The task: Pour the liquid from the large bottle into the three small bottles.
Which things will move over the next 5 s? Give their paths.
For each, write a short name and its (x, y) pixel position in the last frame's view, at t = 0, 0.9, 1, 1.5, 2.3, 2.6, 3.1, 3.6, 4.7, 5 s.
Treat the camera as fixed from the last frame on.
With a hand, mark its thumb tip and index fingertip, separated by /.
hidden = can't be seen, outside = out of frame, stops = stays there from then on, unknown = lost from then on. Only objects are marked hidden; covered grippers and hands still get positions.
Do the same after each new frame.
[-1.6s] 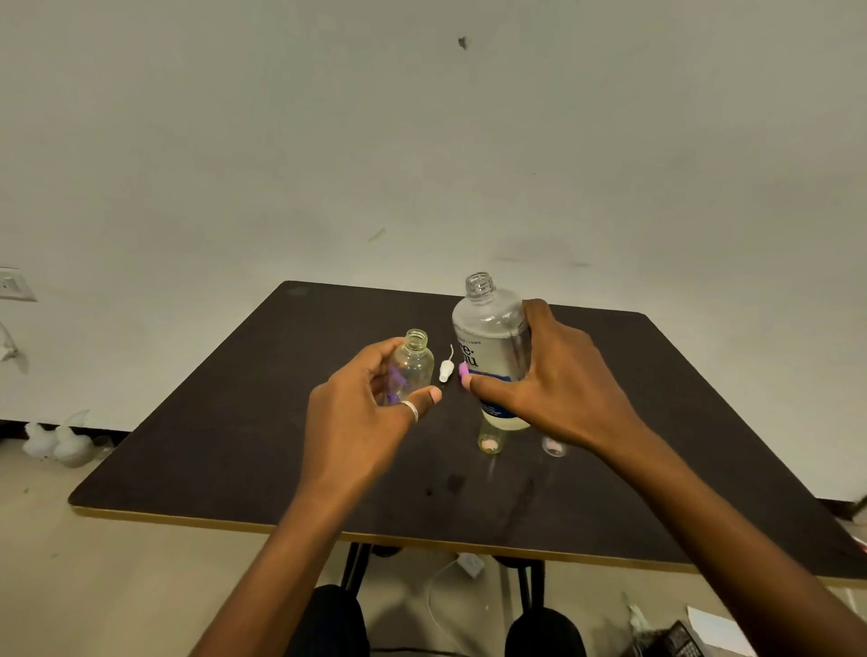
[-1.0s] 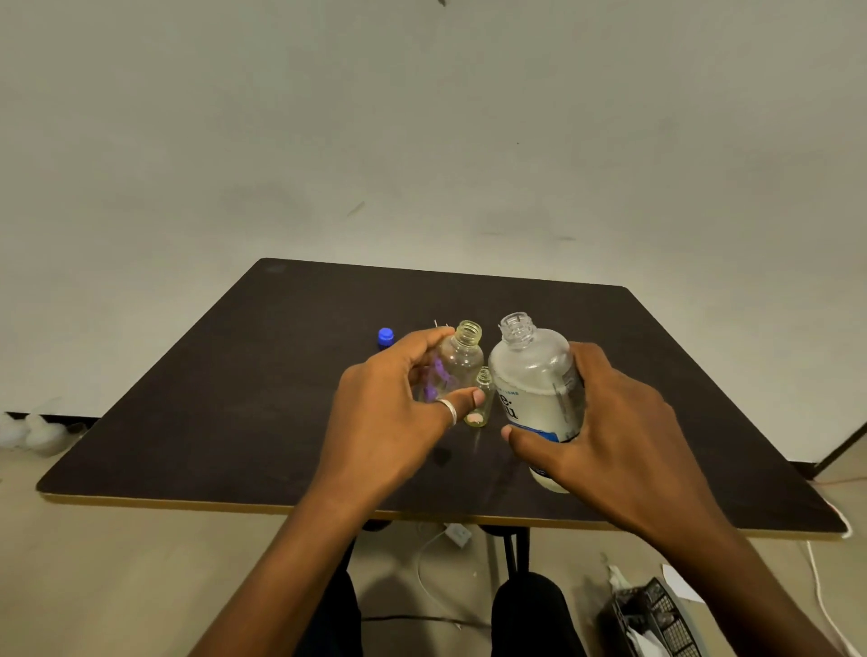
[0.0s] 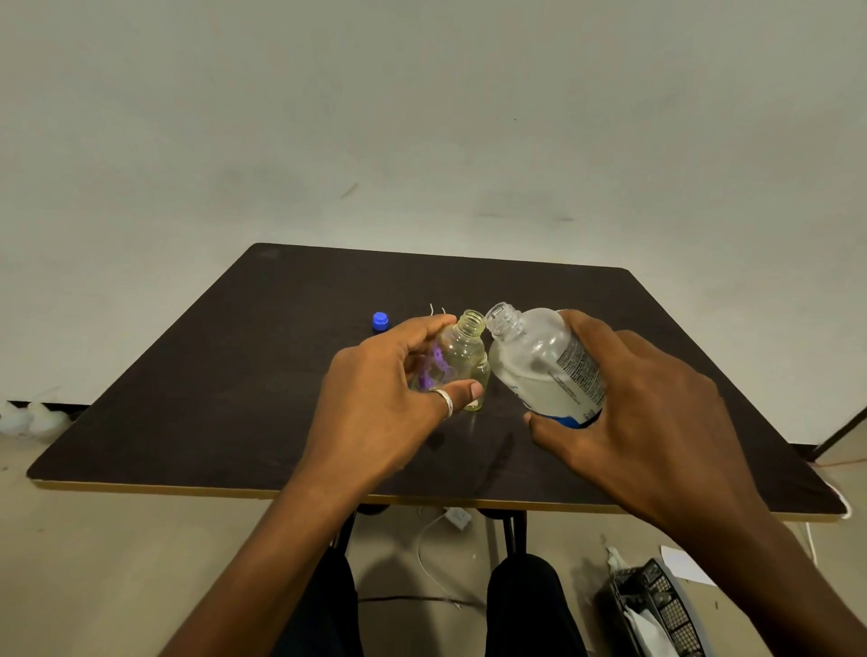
small clear bottle with purple print: (452, 354) (458, 372) (457, 372) (458, 381) stops
left hand: (481, 386)/(453, 309) (484, 408)/(464, 338) (486, 409)/(465, 341) (482, 421)/(467, 350) (488, 426)/(472, 360) stops
right hand: (523, 431)/(558, 319) (547, 434)/(562, 322) (553, 434)/(564, 321) (564, 433)/(565, 323) (566, 428)/(563, 320) (571, 423)/(565, 316) stops

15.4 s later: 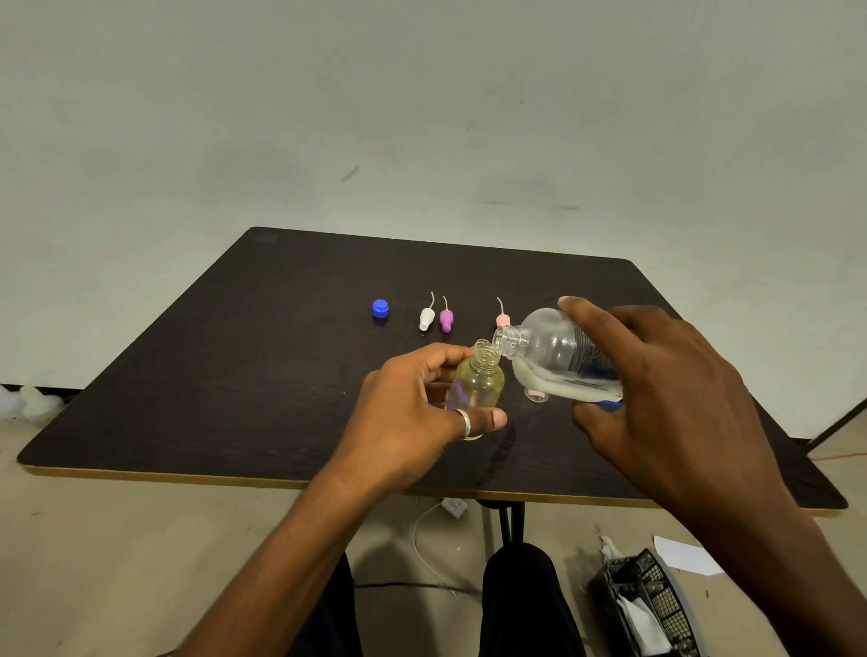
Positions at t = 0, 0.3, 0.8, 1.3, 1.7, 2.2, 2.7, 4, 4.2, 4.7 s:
large clear bottle with blue label: (568, 356) (559, 360) (561, 373) (597, 350) (604, 345) (611, 340) (626, 334) (559, 355) stops
small clear bottle with purple print: (477, 385) (475, 385) (436, 369) (384, 351) (386, 365) (388, 358) stops
left hand: (503, 421)/(488, 359) (503, 414)/(486, 353) (463, 390)/(443, 339) (406, 365)/(387, 329) (407, 379)/(381, 341) (423, 354)/(362, 310) (504, 378)/(473, 351) (504, 412)/(483, 346) stops
right hand: (578, 414)/(577, 308) (556, 423)/(565, 316) (531, 413)/(557, 317) (566, 387)/(594, 300) (573, 381)/(603, 292) (578, 376)/(612, 286) (592, 370)/(626, 284) (548, 423)/(563, 309) (552, 424)/(565, 310) (571, 420)/(575, 307)

